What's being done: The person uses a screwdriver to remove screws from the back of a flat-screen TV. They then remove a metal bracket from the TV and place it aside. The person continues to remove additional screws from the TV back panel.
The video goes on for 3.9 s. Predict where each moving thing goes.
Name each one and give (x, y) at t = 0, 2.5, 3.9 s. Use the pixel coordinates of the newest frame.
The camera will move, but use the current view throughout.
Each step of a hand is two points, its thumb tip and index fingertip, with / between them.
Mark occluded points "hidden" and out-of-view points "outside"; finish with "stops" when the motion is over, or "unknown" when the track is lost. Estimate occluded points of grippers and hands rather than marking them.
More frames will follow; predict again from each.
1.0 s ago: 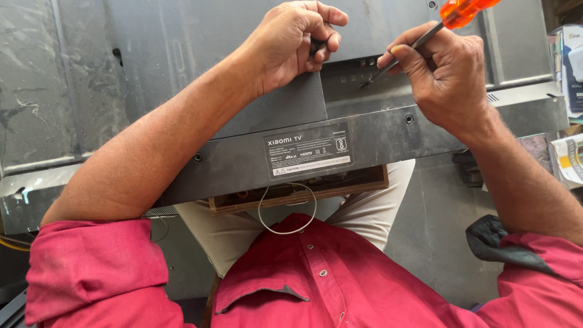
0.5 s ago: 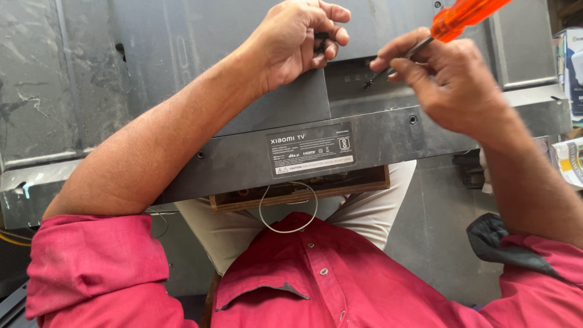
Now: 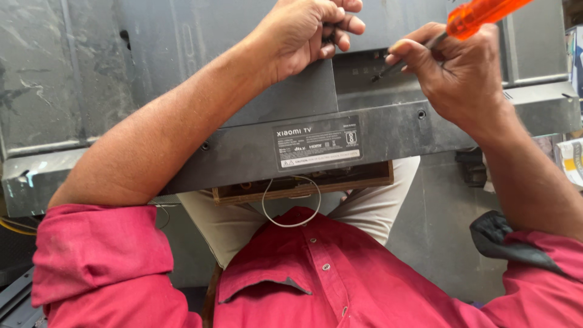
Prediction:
orange-handled screwdriver: (448, 33) hidden outside
handful of small black screws: (328, 35) (116, 52) (84, 43)
left hand: (341, 16)/(353, 8) (115, 10)/(128, 23) outside/(104, 12)
right hand: (404, 50)/(397, 45) outside/(382, 2) outside

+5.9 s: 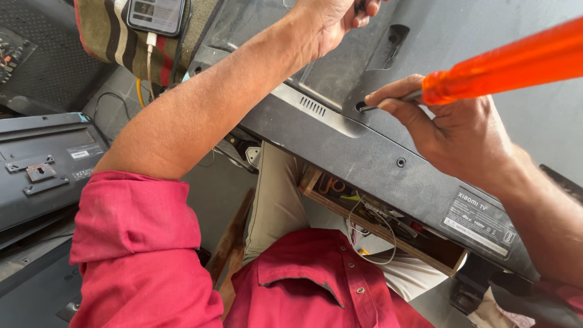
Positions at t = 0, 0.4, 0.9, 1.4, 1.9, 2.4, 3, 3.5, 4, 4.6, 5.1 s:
orange-handled screwdriver: (428, 91) (429, 78) (478, 81) (484, 67) (497, 47) (495, 34) (474, 78) (455, 85) (450, 90) (449, 96) (452, 89)
small black screw: (362, 108) (363, 107) (368, 103) (401, 78) (407, 53) (404, 36) (387, 87) (364, 96) (364, 99) (364, 101) (361, 93)
left hand: outside outside/(383, 5) (380, 11)/(398, 17) (408, 34)/(411, 63) (401, 49)/(409, 59) (403, 36)/(410, 49) (390, 17)/(407, 27) (388, 18)/(404, 28) (387, 14)/(401, 24) (387, 15)/(401, 25) (392, 15)/(406, 25)
right hand: (384, 105)/(379, 98) (382, 99)/(375, 95) (441, 87)/(429, 83) (515, 76)/(483, 71) (527, 39)/(497, 49) (508, 40)/(493, 33) (468, 75)/(460, 71) (390, 100)/(393, 83) (392, 105)/(396, 90) (389, 110)/(397, 94) (386, 100)/(381, 86)

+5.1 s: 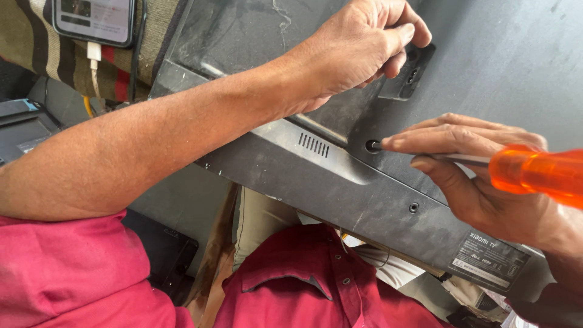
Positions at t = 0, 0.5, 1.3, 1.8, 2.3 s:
orange-handled screwdriver: (494, 164) (496, 161) (472, 148) (467, 122) (462, 123)
left hand: (411, 30)/(427, 41) (407, 21)/(420, 36) outside outside outside
right hand: (405, 157)/(400, 141) (401, 150)/(398, 131) (398, 152)/(382, 131) (397, 132)/(376, 124) (395, 135)/(375, 128)

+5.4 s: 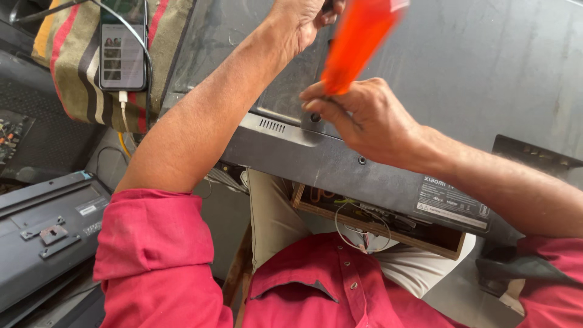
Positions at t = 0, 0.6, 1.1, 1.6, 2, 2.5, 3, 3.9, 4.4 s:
orange-handled screwdriver: (337, 84) outside outside outside outside outside outside outside outside
handful of small black screws: (328, 5) (339, 1) outside (345, 9) outside outside stops
right hand: (320, 106)/(312, 101) outside outside outside outside outside/(355, 11) (351, 0)/(353, 15) (353, 8)/(358, 14) (346, 11)/(333, 14)

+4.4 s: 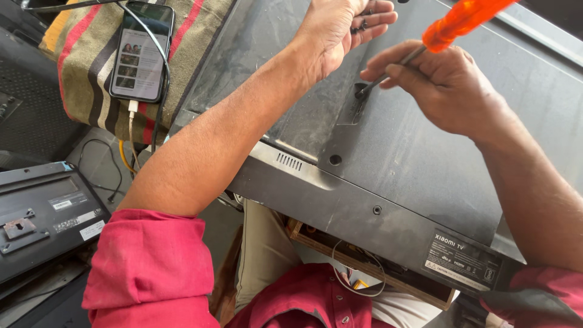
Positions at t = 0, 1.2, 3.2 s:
left hand: outside (363, 21)/(385, 0) (352, 27)/(371, 6)

